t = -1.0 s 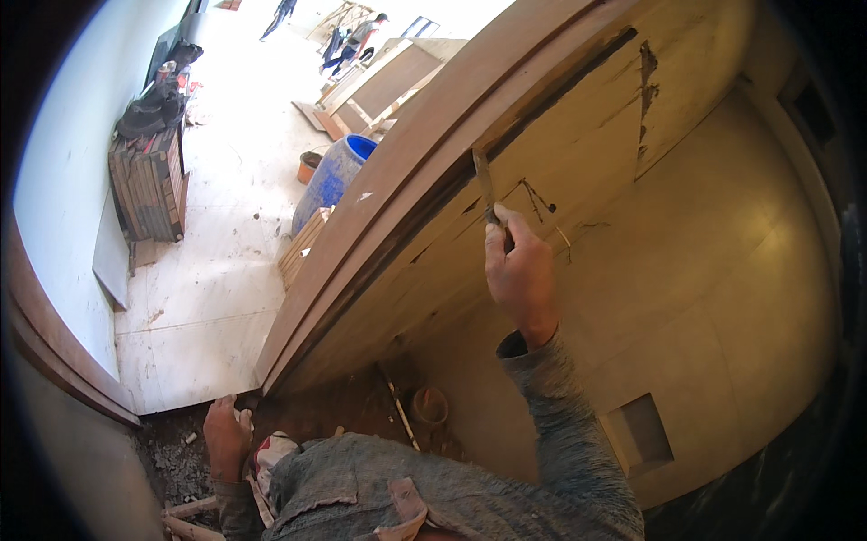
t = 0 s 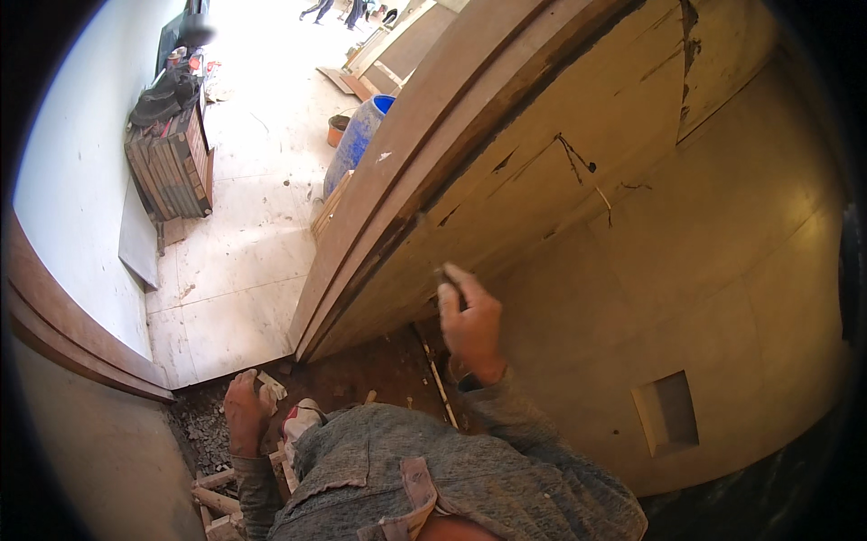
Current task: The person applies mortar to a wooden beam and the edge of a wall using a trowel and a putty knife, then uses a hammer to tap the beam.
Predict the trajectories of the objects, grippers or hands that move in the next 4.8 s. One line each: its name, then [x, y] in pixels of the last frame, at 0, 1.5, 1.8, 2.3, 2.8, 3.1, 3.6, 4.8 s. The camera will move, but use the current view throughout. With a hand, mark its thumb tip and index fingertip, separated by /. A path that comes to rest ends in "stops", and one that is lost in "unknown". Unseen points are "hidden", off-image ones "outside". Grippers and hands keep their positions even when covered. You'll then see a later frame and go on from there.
putty knife with green handle: [438, 262] [436, 294] [441, 311] [464, 334] [462, 372] [451, 389] [420, 424] [388, 436]
left hand: [263, 389]/[252, 371] [260, 390]/[247, 374] [251, 383]/[239, 369] [281, 397]/[267, 389] [319, 443]/[305, 435] [361, 467]/[348, 465] [387, 512]/[367, 508] [392, 509]/[373, 516]
right hand: [450, 283]/[452, 264] [445, 305]/[441, 296] [451, 311]/[441, 303] [478, 333]/[460, 326] [475, 368]/[463, 372] [463, 386]/[452, 390] [423, 425]/[420, 425] [390, 437]/[391, 437]

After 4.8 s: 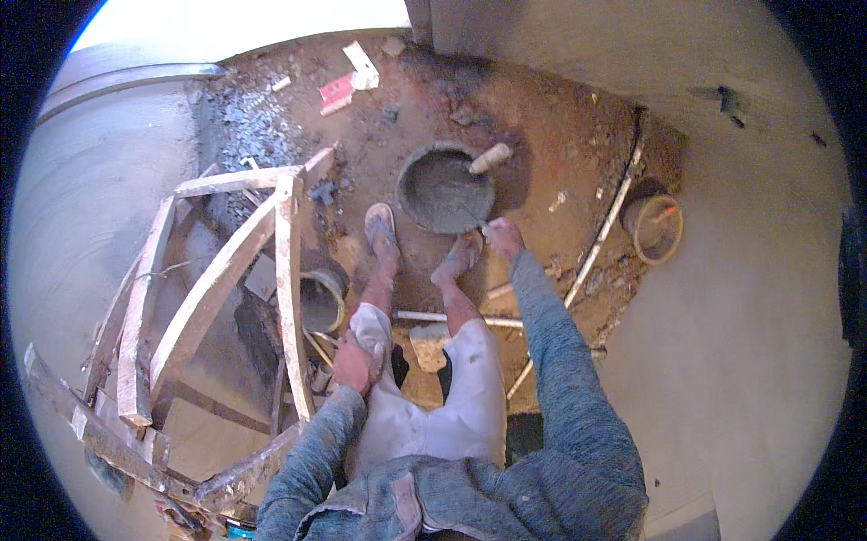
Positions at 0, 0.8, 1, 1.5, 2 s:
putty knife with green handle: [482, 226] [525, 24] hidden hidden hidden
left hand: [378, 347]/[350, 335] [376, 337]/[363, 331] [380, 334]/[370, 326] [373, 318]/[362, 314] [371, 322]/[360, 318]
right hand: [482, 230]/[486, 229] [506, 95]/[532, 59] unknown

